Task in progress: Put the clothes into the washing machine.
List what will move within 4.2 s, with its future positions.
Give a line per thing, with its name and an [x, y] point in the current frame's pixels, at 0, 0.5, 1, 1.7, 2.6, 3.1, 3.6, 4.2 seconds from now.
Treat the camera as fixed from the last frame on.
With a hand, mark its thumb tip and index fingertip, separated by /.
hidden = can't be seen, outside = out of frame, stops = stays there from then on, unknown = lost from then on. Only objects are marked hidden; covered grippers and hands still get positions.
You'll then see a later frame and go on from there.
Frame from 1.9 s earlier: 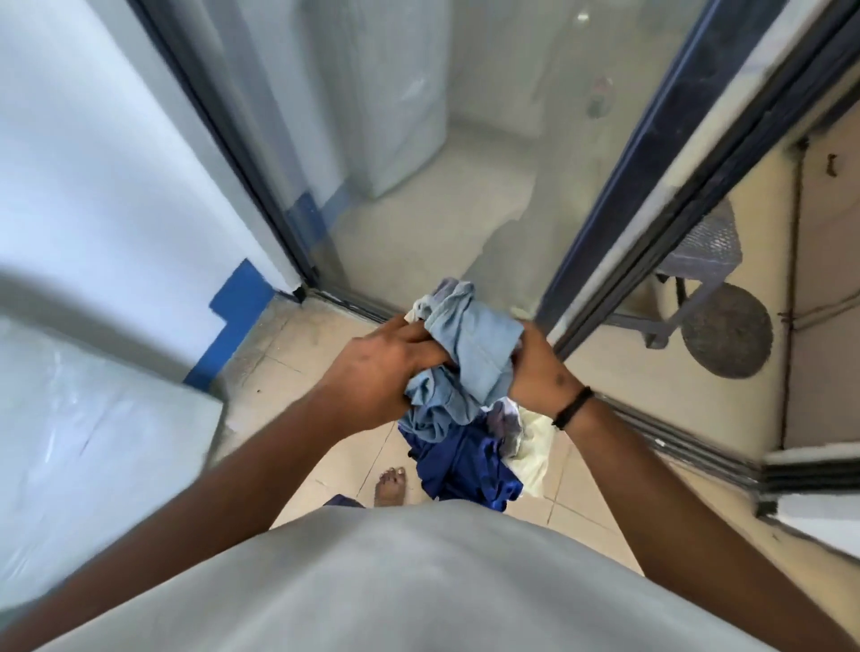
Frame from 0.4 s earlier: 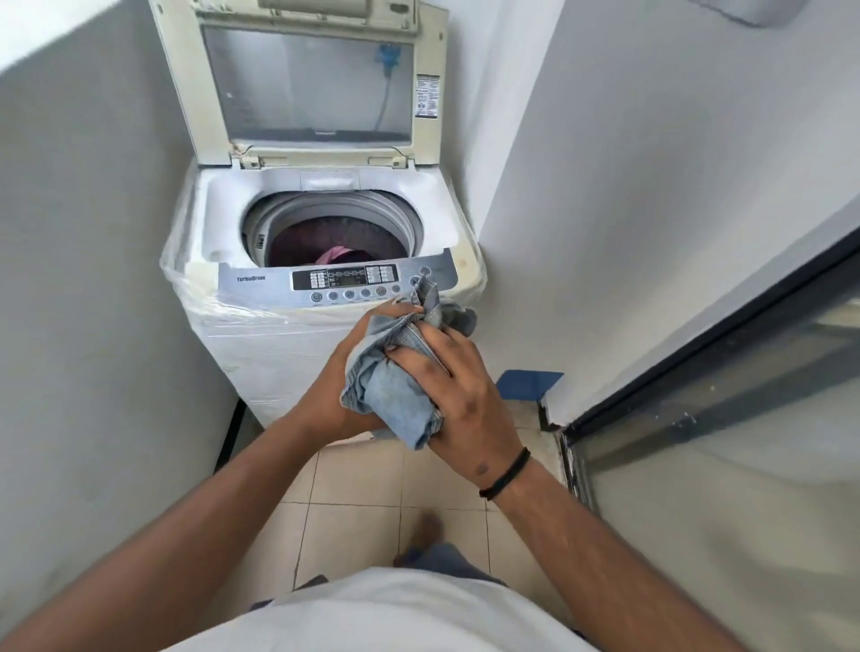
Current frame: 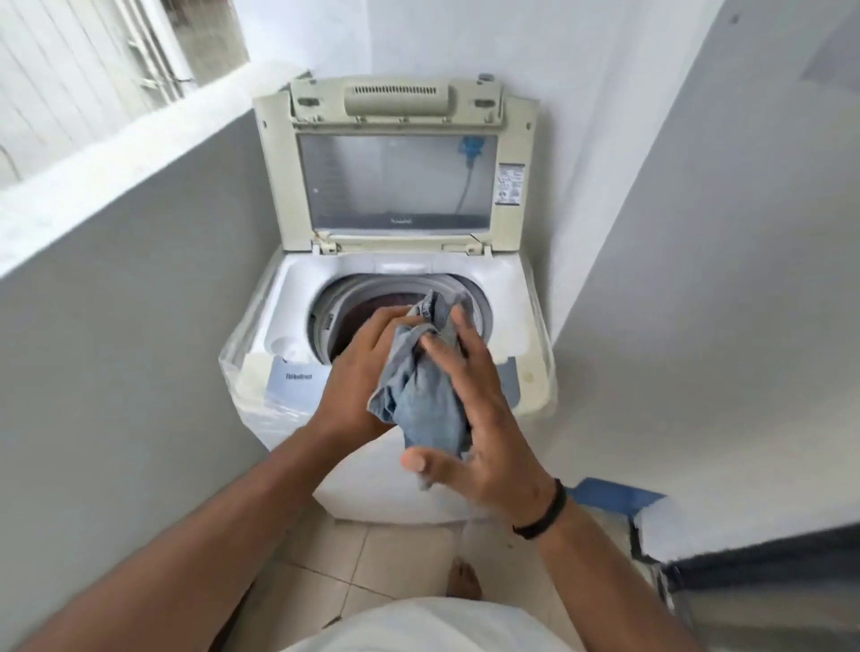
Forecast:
light blue denim garment: [423, 376] [384, 244] [378, 296] [387, 336] [373, 337] [373, 337] [373, 337] hidden
left hand: [435, 369]/[427, 320] [396, 272]/[382, 234] [370, 323]/[370, 285] [383, 353]/[383, 329] [400, 330]/[394, 317] [431, 356]/[430, 349] [467, 405]/[474, 366] outside
right hand: [392, 446]/[425, 333] [380, 302]/[390, 218] [402, 321]/[390, 286] [401, 391]/[396, 378] [404, 330]/[422, 302] [450, 361]/[464, 354] [515, 444]/[534, 438] outside

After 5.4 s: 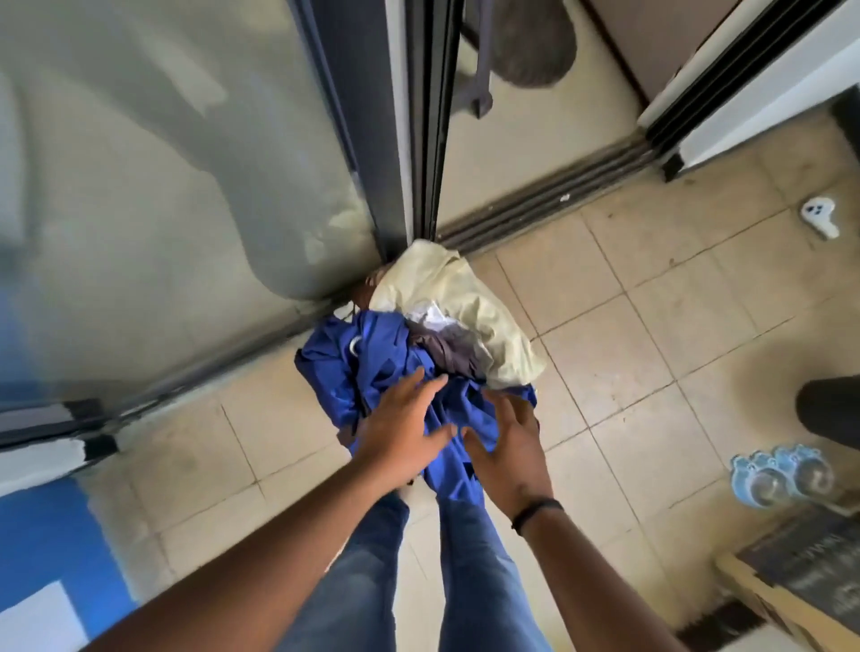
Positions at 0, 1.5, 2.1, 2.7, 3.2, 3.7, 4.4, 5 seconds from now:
white garment: [433, 317] [424, 359] [449, 411] [447, 423] [416, 396] [434, 419] [352, 646] [269, 649]
left hand: [453, 424]/[441, 372] [440, 395]/[426, 377] [430, 403]/[432, 364] [430, 413]/[435, 371] unknown
right hand: [465, 431]/[484, 391] [436, 343]/[441, 372] [433, 442]/[441, 452] [446, 352]/[448, 364] [403, 445]/[408, 440] [430, 388]/[444, 395] [425, 568]/[457, 603] [394, 618]/[431, 457]

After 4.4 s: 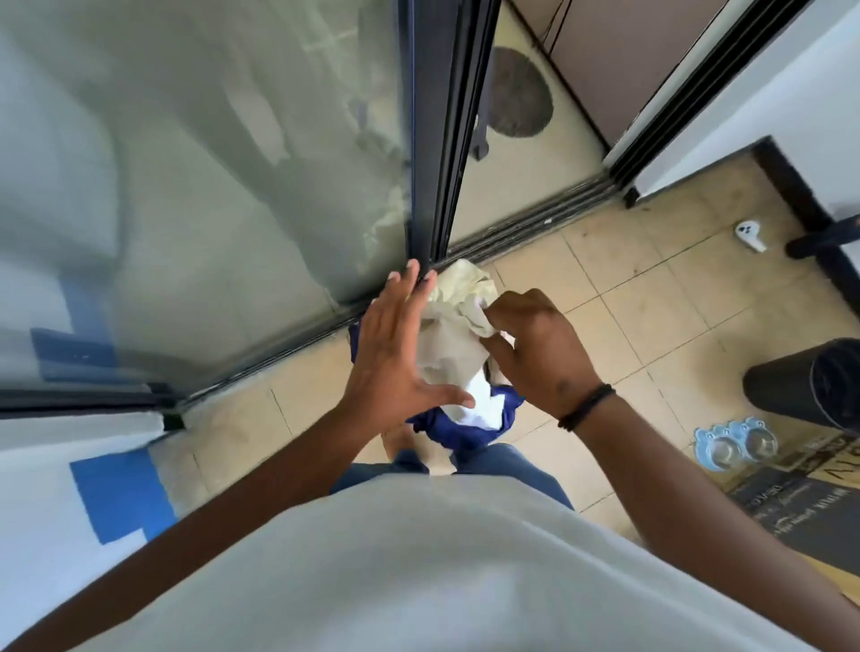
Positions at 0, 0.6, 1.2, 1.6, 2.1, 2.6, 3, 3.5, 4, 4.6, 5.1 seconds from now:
white garment: [457, 352] [420, 366] [389, 340] [398, 344] [395, 325] [427, 325] [423, 333] outside outside outside outside
left hand: [482, 398]/[427, 274] [425, 305]/[433, 298] [419, 403]/[391, 265] [403, 340]/[389, 297] [377, 347]/[378, 305] [453, 345]/[435, 240] [440, 333]/[366, 287] outside outside outside outside
right hand: [483, 324]/[496, 337] [458, 397]/[474, 322] [432, 331]/[394, 305] [437, 355]/[451, 264] [457, 300]/[445, 300] [467, 305]/[418, 235] [456, 412]/[468, 216] outside outside outside outside

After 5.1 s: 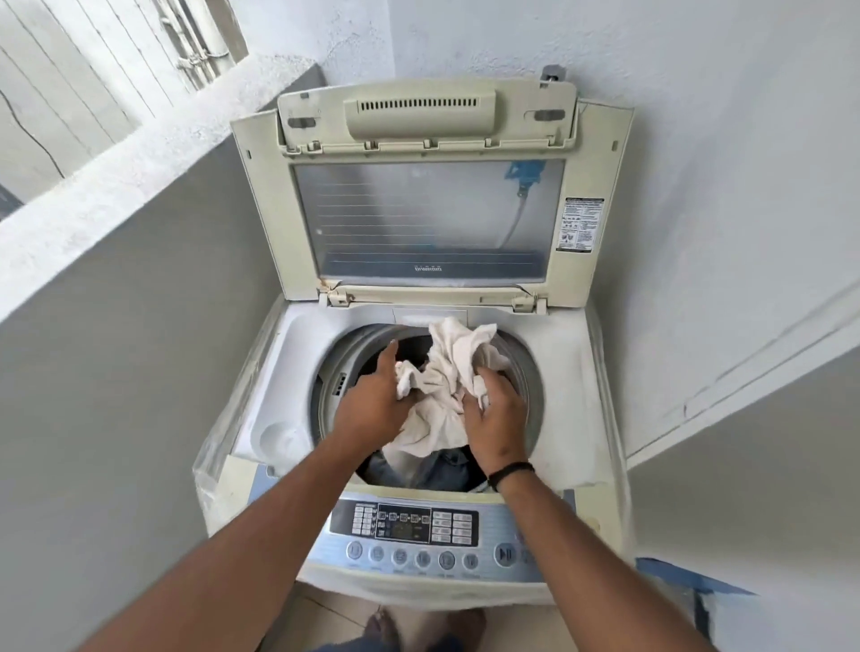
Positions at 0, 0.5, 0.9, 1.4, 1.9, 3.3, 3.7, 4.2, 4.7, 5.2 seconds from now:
white garment: [441, 387] [431, 454] [427, 403] [433, 416] [422, 421] hidden hidden hidden hidden hidden
left hand: [420, 392]/[389, 338] [408, 448]/[393, 411] [385, 435]/[384, 415] [410, 445]/[433, 422] [423, 414]/[418, 390] outside unknown
right hand: [467, 393]/[474, 368] [472, 434]/[459, 419] [458, 427]/[451, 421] [432, 461]/[436, 433] [425, 456]/[434, 417] outside unknown

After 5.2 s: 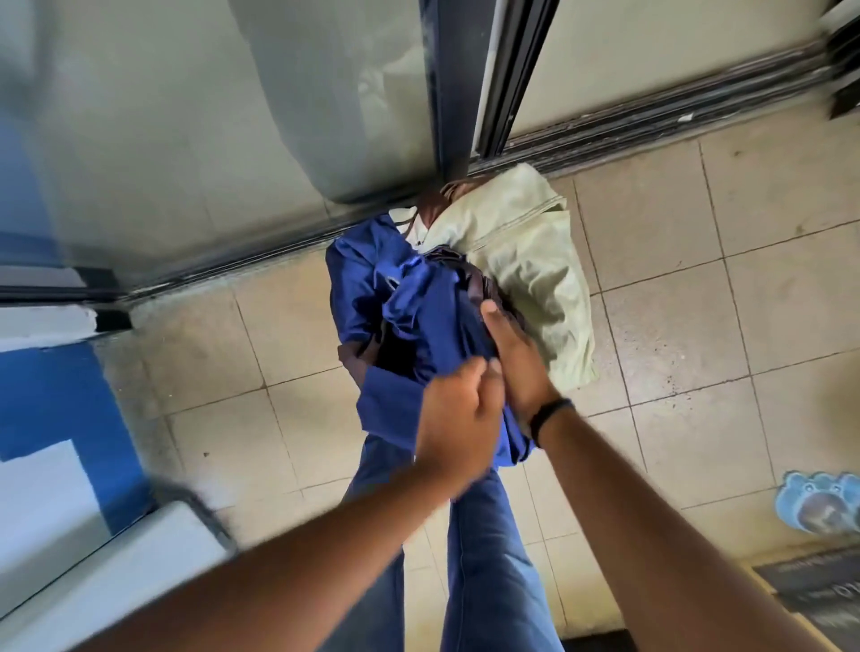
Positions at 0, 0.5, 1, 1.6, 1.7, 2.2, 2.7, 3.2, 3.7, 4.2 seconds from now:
royal blue eyelet curtain: [430, 352] [430, 341] [446, 421] [470, 489] [466, 473] [489, 499] outside outside outside outside
left hand: [497, 365]/[482, 400] [402, 346]/[416, 371] [450, 382]/[433, 377] [555, 645]/[538, 647] [490, 494]/[481, 499] [467, 438]/[448, 457] outside outside unknown
right hand: [479, 303]/[469, 325] [446, 296]/[457, 321] [425, 516]/[425, 517] [456, 404]/[459, 372] [449, 419]/[455, 392] [492, 606]/[490, 591] outside/[460, 624] unknown

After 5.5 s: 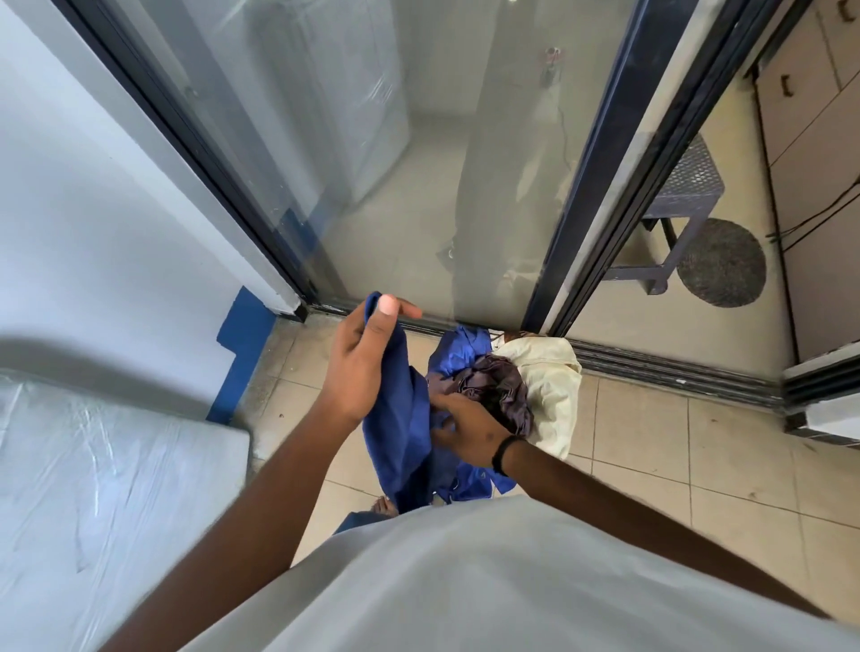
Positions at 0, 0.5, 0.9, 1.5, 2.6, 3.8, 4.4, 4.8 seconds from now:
royal blue eyelet curtain: [410, 423] [412, 430] [405, 407] [401, 416] [411, 430] [406, 419] [388, 415] [391, 409]
left hand: [395, 294]/[421, 319] [411, 381]/[385, 363] [400, 343]/[391, 340] [413, 369]/[377, 360] [413, 388]/[376, 297] [400, 403]/[393, 355] [381, 426]/[358, 291] [385, 396]/[372, 346]
right hand: [412, 428]/[412, 408] [396, 363]/[381, 358] [435, 429]/[427, 408] [421, 339]/[403, 333] [424, 367]/[412, 370] [445, 419]/[433, 351] [411, 349]/[396, 353] [423, 370]/[411, 321]

